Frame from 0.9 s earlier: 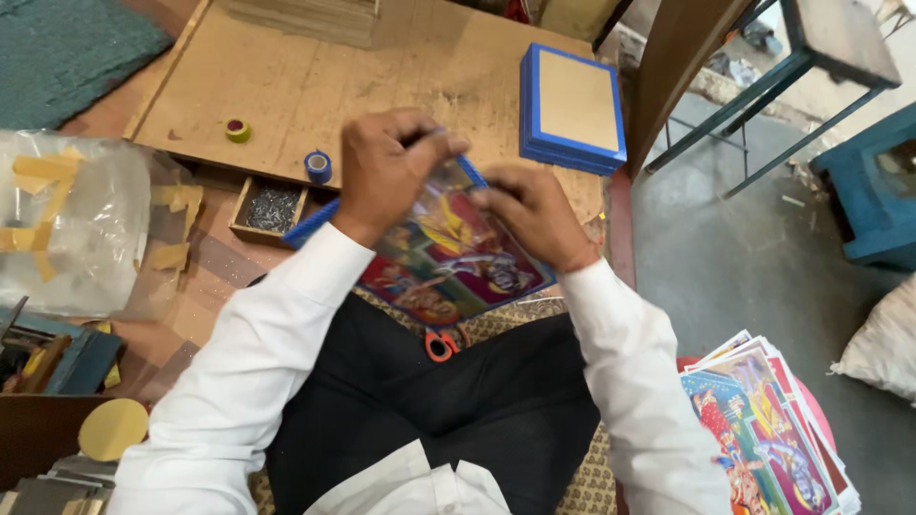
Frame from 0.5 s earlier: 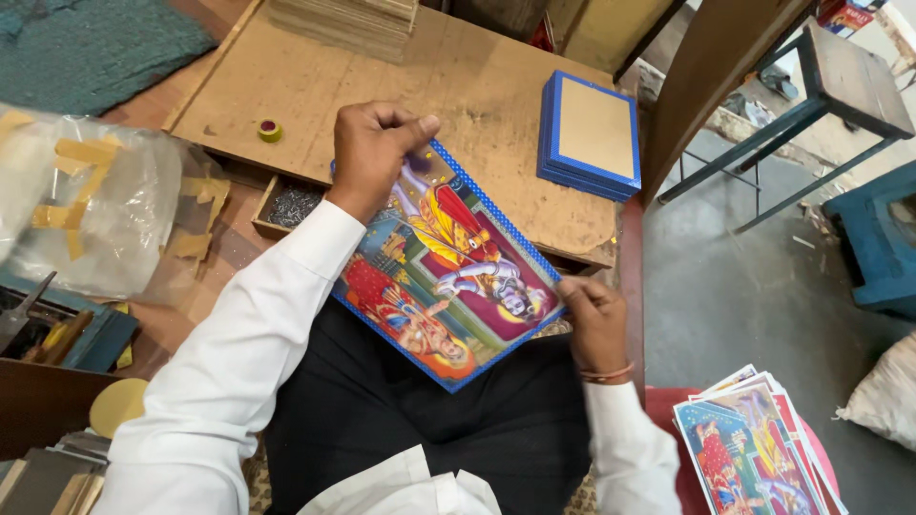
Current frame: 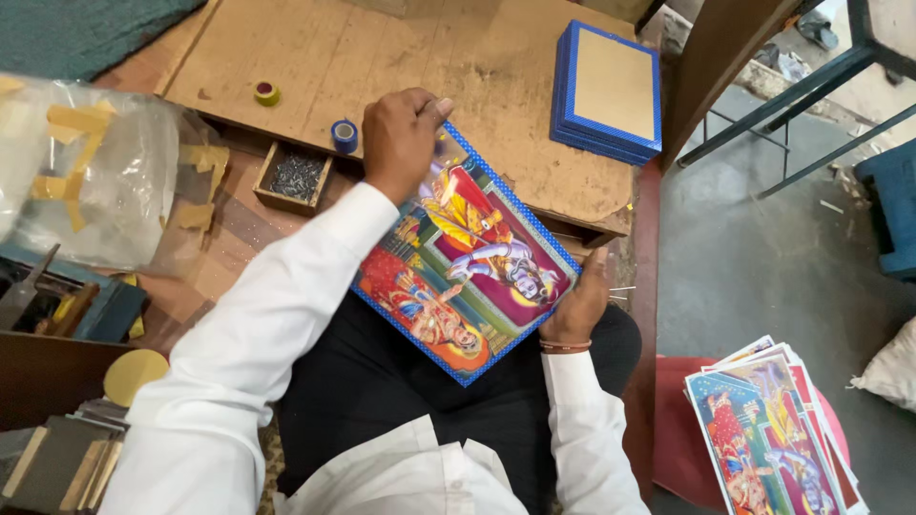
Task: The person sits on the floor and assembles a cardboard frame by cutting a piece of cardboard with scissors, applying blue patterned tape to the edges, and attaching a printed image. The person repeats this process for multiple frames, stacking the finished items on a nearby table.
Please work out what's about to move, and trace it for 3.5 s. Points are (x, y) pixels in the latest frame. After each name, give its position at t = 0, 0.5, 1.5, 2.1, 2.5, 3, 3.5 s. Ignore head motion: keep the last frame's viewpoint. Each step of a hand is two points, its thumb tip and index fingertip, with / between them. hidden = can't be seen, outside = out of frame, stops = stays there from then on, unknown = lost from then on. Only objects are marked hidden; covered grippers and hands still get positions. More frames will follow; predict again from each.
deity picture frame with blue tape border: (455, 257) (491, 223) (531, 173) (511, 170) (509, 173) (613, 109) (620, 88)
left hand: (445, 109)/(437, 124) (410, 179)/(421, 174) (487, 248)/(498, 262) (472, 244)/(475, 245) (463, 247)/(460, 237) (548, 152)/(542, 131) (573, 127)/(573, 92)
right hand: (605, 254)/(579, 242) (627, 256)/(598, 241) (583, 253)/(580, 244) (554, 253)/(557, 238) (560, 248)/(559, 236) (662, 171)/(662, 161) (650, 141)/(664, 130)

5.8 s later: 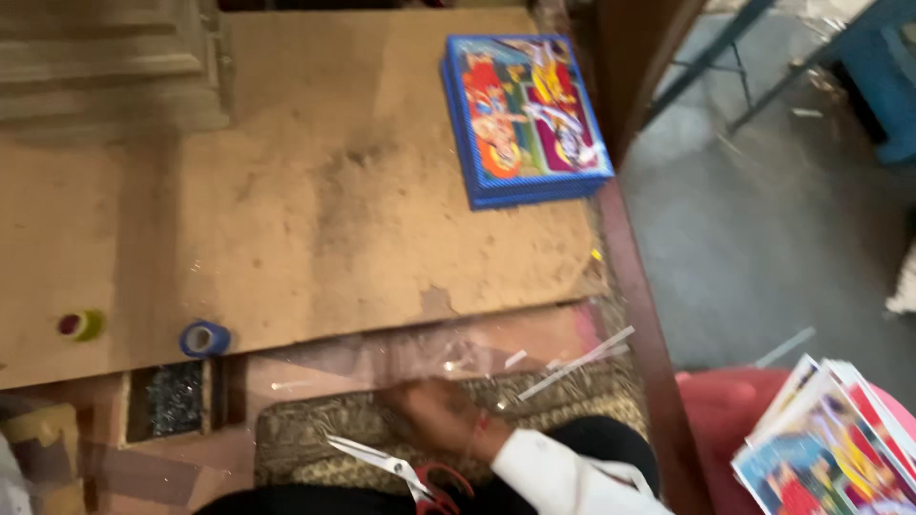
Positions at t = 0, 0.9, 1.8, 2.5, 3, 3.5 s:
plain tan cardboard sheet: hidden hidden (371, 322) (389, 335) (395, 327) (443, 403)
loose colorful print of two deities: (830, 479) (830, 479) (830, 479) (830, 479) (830, 489) (782, 496)
left hand: (155, 60)/(106, 18) (351, 308)/(336, 307) (373, 394)/(300, 359) (347, 403)/(329, 389) (344, 401)/(332, 390) (717, 441)/(707, 427)
right hand: (390, 424)/(377, 403) (457, 285)/(444, 267) (450, 372)/(454, 320) (715, 494)/(748, 491) (782, 504)/(791, 498) outside

